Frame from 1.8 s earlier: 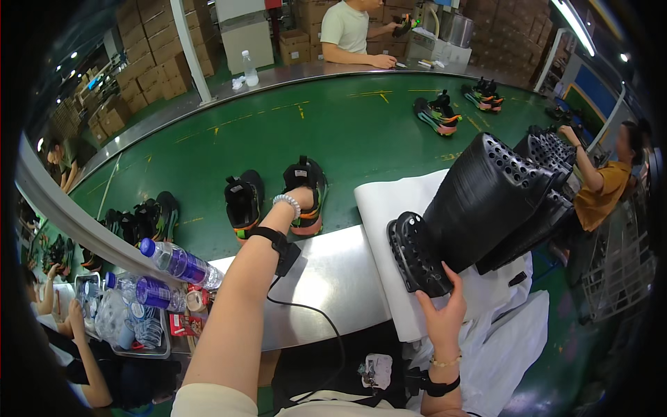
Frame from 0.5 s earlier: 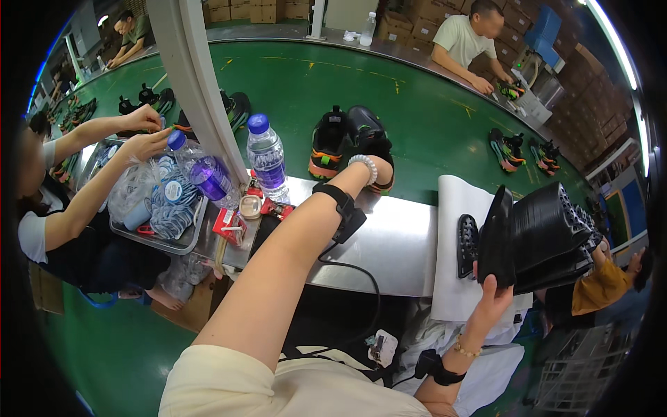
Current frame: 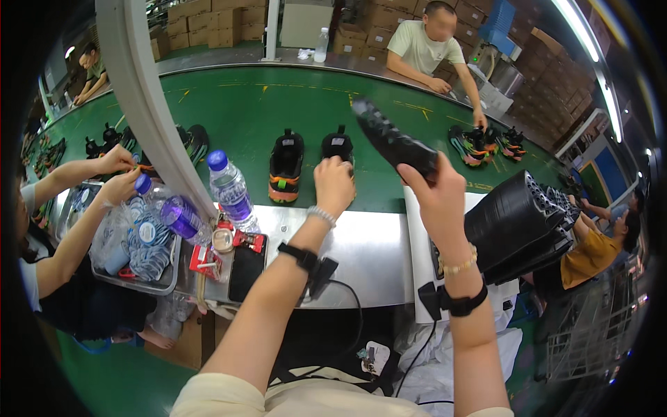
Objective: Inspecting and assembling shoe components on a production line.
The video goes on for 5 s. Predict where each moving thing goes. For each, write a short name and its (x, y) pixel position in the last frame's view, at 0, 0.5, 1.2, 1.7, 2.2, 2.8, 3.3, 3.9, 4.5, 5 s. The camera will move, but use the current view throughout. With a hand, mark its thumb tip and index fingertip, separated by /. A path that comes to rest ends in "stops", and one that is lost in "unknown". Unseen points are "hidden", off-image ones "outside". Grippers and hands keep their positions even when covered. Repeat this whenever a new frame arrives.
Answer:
black sneaker with orange and green sole: (338, 154) (342, 163) (335, 160) (328, 158) (322, 154) (315, 150) (296, 149) (288, 148) stops
black sneaker with orange and green sole: (286, 165) (286, 165) (286, 165) (286, 165) (286, 165) (286, 165) (261, 147) stops
black perforated plastic shoe insert: (394, 139) (348, 156) hidden hidden hidden hidden hidden hidden hidden hidden
left hand: (351, 180)/(349, 167) (343, 191)/(342, 179) (347, 195)/(335, 179) (340, 190)/(329, 177) (327, 186)/(318, 173) (312, 171)/(301, 160) (295, 164)/(283, 156) (324, 169)/(324, 170) (429, 151)/(430, 144) (463, 157)/(465, 135)
right hand: (409, 161)/(419, 154) (349, 159)/(367, 162) (341, 170)/(345, 168) (335, 163)/(336, 161) (325, 157)/(327, 156) (359, 213)/(354, 215) (352, 213)/(347, 216) (366, 210)/(359, 203) (565, 202)/(570, 212) (546, 224)/(562, 236)

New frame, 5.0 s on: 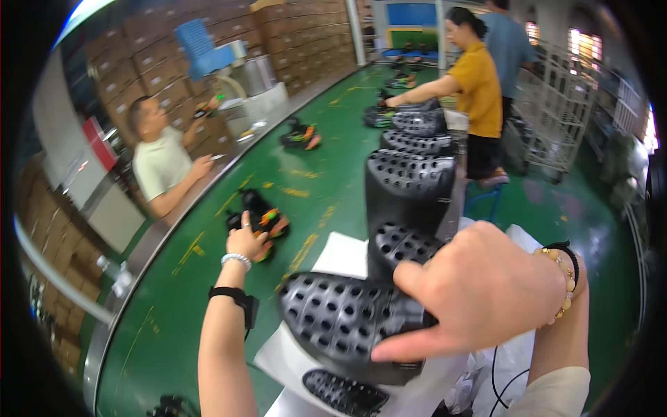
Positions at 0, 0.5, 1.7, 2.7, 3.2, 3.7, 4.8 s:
black sneaker with orange and green sole: (246, 236) (229, 285) (230, 359) (205, 412) outside outside (205, 416)
black sneaker with orange and green sole: (266, 214) (250, 260) (223, 334) stops
black perforated plastic shoe insert: (349, 315) (353, 323) (492, 384) outside outside (206, 391) hidden
left hand: (265, 236)/(244, 213) (251, 278)/(242, 271) (236, 362)/(234, 361) (225, 388)/(219, 384) (193, 404)/(179, 397) (192, 395)/(201, 392) (220, 398)/(198, 389)
right hand: (387, 355)/(448, 292) (392, 354)/(438, 296) (511, 398)/(503, 362) outside outside/(232, 406) (215, 406)/(215, 395) outside

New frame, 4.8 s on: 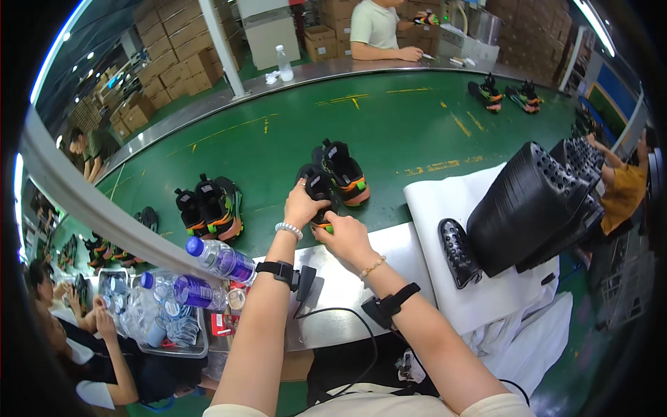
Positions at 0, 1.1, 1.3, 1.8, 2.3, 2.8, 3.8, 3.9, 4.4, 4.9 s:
black sneaker with orange and green sole: (320, 198) (308, 206) (297, 202) (263, 206) stops
black sneaker with orange and green sole: (344, 173) (331, 174) (335, 186) (340, 196) (335, 192) (301, 191) (320, 198) (327, 194) (316, 201) (309, 198)
black perforated plastic shoe insert: (459, 252) (459, 252) (459, 252) (459, 252) (460, 247) (450, 252) (443, 229) (410, 209) (321, 191) (315, 190)
left hand: (325, 202)/(310, 183) (308, 210)/(289, 202) (299, 202)/(281, 193) (340, 186)/(337, 185) (337, 192)/(333, 192) (312, 190)/(310, 188) (334, 207)/(329, 207) (331, 201)/(330, 199) (330, 232)/(322, 214) (333, 225)/(311, 215)
right hand: (316, 231)/(329, 226) (334, 201)/(343, 187) (334, 219)/(346, 205) (461, 278)/(488, 260) (454, 278)/(479, 259) (453, 280)/(477, 259) (454, 270)/(480, 234) (425, 243)/(446, 220) (317, 194)/(337, 184) (314, 206)/(327, 193)

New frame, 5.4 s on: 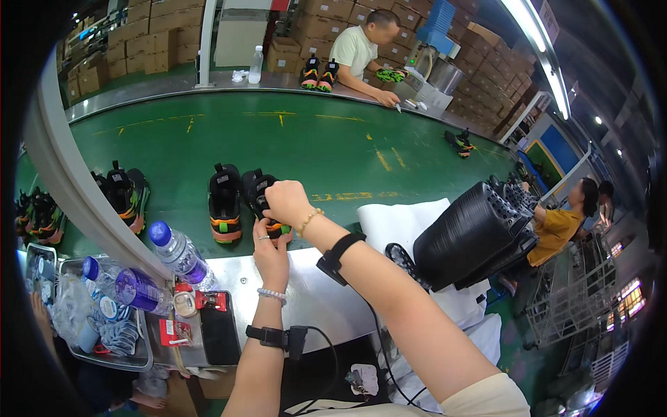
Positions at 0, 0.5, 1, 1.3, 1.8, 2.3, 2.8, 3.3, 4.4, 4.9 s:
black sneaker with orange and green sole: (264, 200) (256, 201) (251, 200) (249, 198) (251, 212) stops
small red drink carton: (175, 333) (175, 333) (175, 333) (175, 333) (175, 333) (192, 314) hidden hidden (432, 397) (412, 376)
left hand: (283, 235)/(269, 221) (279, 236)/(263, 222) (277, 234)/(262, 220) (279, 232)/(265, 220) (264, 226)/(248, 211) (220, 331)/(205, 315) (170, 323)/(135, 311) (166, 322)/(134, 309) (434, 407)/(473, 387) (434, 387)/(471, 371)
right hand: (267, 211)/(276, 201) (264, 209)/(267, 204) (267, 203)/(267, 201) (259, 195)/(260, 192) (303, 231)/(298, 230) (299, 279)/(291, 283) (294, 277)/(288, 280) (294, 277)/(288, 281) (294, 276)/(289, 280) (299, 277)/(295, 281)

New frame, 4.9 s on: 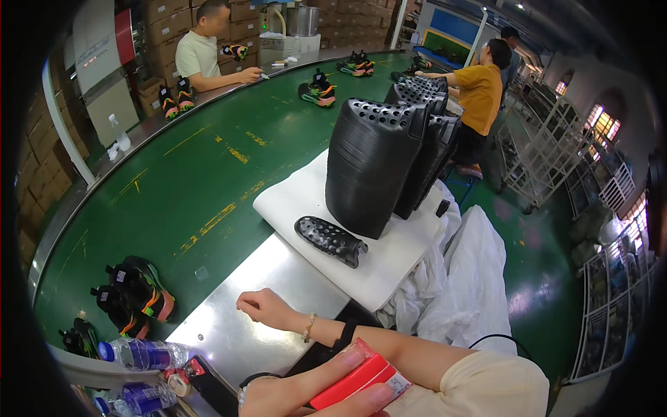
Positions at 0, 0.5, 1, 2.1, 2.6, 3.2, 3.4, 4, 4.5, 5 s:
small red drink carton: (361, 379) (341, 374) (345, 373) (345, 378) (353, 412) (163, 415) (183, 407) stops
left hand: (372, 403)/(372, 411) (339, 390)/(352, 399) (346, 399)/(334, 412) (335, 398)/outside outside outside (186, 408)/(175, 416) (241, 390)/(248, 379) (259, 382)/(252, 388) (267, 388)/(257, 386)
right hand: (241, 305)/(242, 310) (240, 306)/(242, 309) (241, 306)/(242, 308) (241, 305)/(243, 310) (246, 304)/(245, 309) (247, 300)/(247, 306) (247, 303)/(247, 310) (246, 294)/(244, 307) (233, 311)/(238, 322) (176, 327)/(179, 329)

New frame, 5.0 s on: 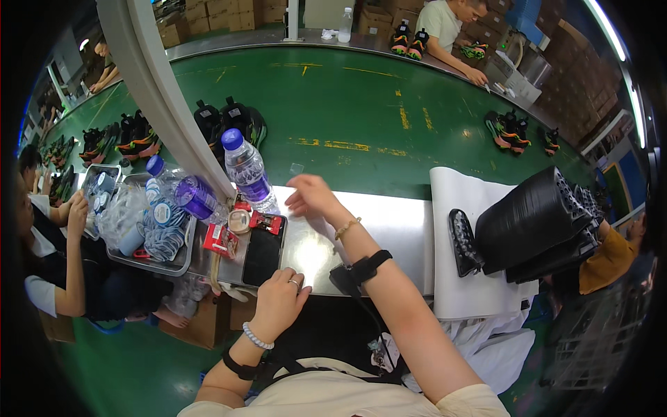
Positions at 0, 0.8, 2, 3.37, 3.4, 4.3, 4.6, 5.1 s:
black sneaker with orange and green sole: (502, 132) (502, 132) (502, 132) (502, 132) (502, 132) (501, 119) (502, 120) (491, 117)
left hand: (308, 289)/(302, 280) (369, 212)/(361, 178) (386, 176)/(390, 179) (448, 122)/(447, 105) (450, 118)/(450, 97) (488, 136)/(496, 121) (487, 143)/(499, 126) (486, 134)/(489, 125)
right hand: (290, 184)/(287, 187) (371, 206)/(386, 173) (397, 186)/(396, 182) (351, 261)/(354, 265) (341, 285)/(348, 288) (408, 297)/(413, 294) (418, 291)/(421, 289) (438, 277)/(438, 276)

